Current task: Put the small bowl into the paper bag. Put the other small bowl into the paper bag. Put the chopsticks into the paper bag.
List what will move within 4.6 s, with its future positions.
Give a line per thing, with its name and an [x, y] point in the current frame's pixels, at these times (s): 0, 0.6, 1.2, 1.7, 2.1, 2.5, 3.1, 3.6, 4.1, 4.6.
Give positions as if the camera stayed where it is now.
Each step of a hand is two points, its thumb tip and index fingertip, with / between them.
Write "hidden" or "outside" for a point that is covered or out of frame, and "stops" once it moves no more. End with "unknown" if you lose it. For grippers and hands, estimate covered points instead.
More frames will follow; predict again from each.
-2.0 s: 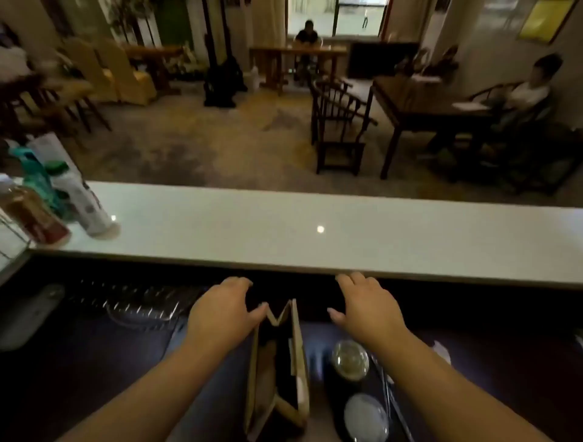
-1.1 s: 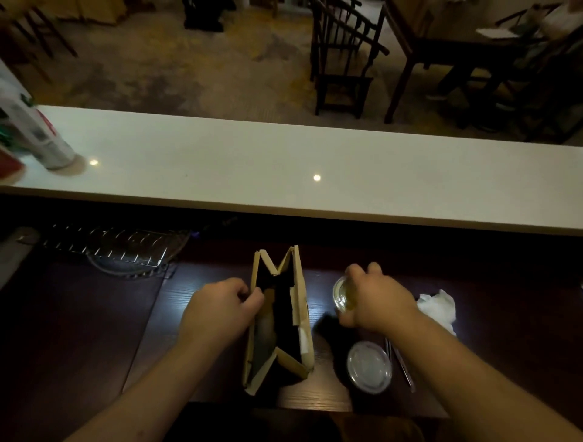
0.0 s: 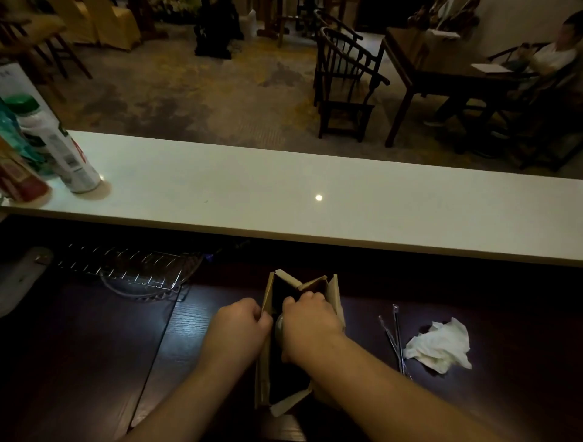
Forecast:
brown paper bag: [293, 344] [297, 356] [293, 350] [284, 360] [294, 347] [296, 355] [291, 352] [289, 349] [289, 351] [291, 356]
small bowl with whitish lid: hidden hidden [375, 394] [290, 319] [291, 339] [292, 355] [293, 374] stops
pair of wrapped chopsticks: [397, 344] [397, 344] [397, 344] [397, 344] [397, 344] [397, 344] [400, 346] [394, 361] [386, 372] [301, 287]
left hand: [264, 311]/[255, 325] [267, 317]/[257, 328] [271, 324]/[260, 336] [264, 328]/[251, 336] [264, 325]/[253, 333] [262, 333]/[251, 343] [265, 332]/[258, 344] [266, 329]/[254, 342] [263, 333]/[255, 344] [267, 325]/[254, 335]
right hand: [291, 344]/[296, 305] [283, 323]/[280, 311] [375, 432]/[386, 380] [288, 361]/[298, 288] [289, 379]/[292, 347] [288, 374]/[285, 346] [404, 359]/[408, 362] [397, 355]/[402, 357] [384, 387]/[388, 384] [291, 305]/[294, 304]

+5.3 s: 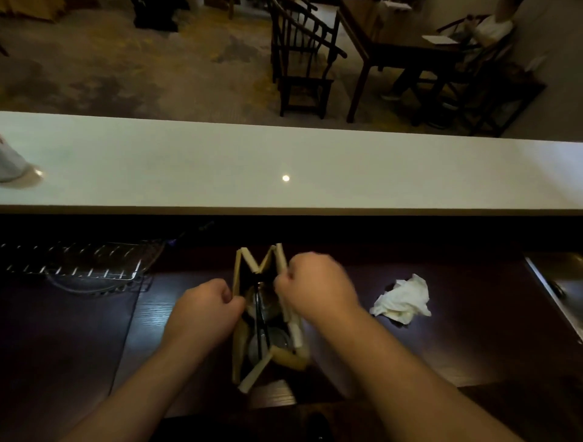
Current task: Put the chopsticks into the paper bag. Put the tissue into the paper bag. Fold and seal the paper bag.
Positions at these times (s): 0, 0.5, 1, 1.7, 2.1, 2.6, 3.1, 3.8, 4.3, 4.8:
brown paper bag: [267, 319] [269, 320] [265, 334] [262, 312] [264, 290] [255, 297] [257, 299] stops
crumpled white tissue: [403, 300] [372, 321] [248, 322] [252, 290] [252, 290] hidden hidden hidden hidden hidden
left hand: [235, 298]/[222, 309] [245, 299]/[234, 312] [236, 298]/[226, 308] [231, 275]/[234, 276] [254, 291]/[236, 257] [212, 273]/[216, 273] [215, 281]/[222, 269] [255, 268]/[253, 270] [253, 275]/[242, 274] [226, 283]/[214, 281]
right hand: [287, 276]/[301, 283] [376, 323]/[378, 312] [256, 305]/[252, 294] [290, 267]/[294, 263] [309, 288]/[316, 282] [296, 270]/[292, 268] [301, 265]/[286, 260] [263, 269]/[265, 265] [267, 277]/[275, 275] [285, 276]/[299, 278]

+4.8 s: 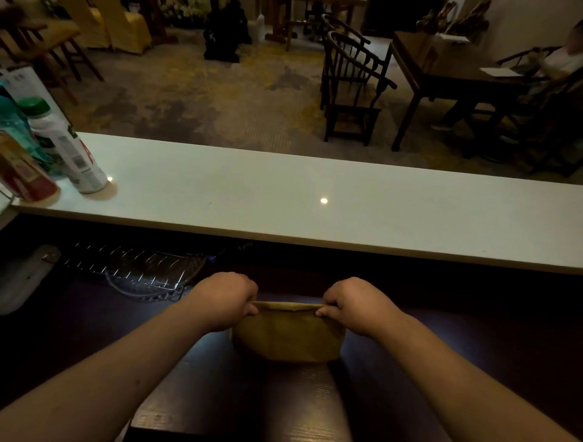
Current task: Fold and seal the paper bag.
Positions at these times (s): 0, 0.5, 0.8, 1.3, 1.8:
brown paper bag: [288, 331] [291, 332] [295, 283] [319, 155] [316, 160]
left hand: [258, 308]/[247, 305] [250, 304]/[240, 303] [237, 246]/[233, 245] [268, 101]/[263, 106] [269, 113]/[264, 120]
right hand: [316, 310]/[330, 314] [336, 313]/[354, 319] [366, 261]/[367, 260] [386, 120]/[387, 120] [368, 121]/[365, 124]

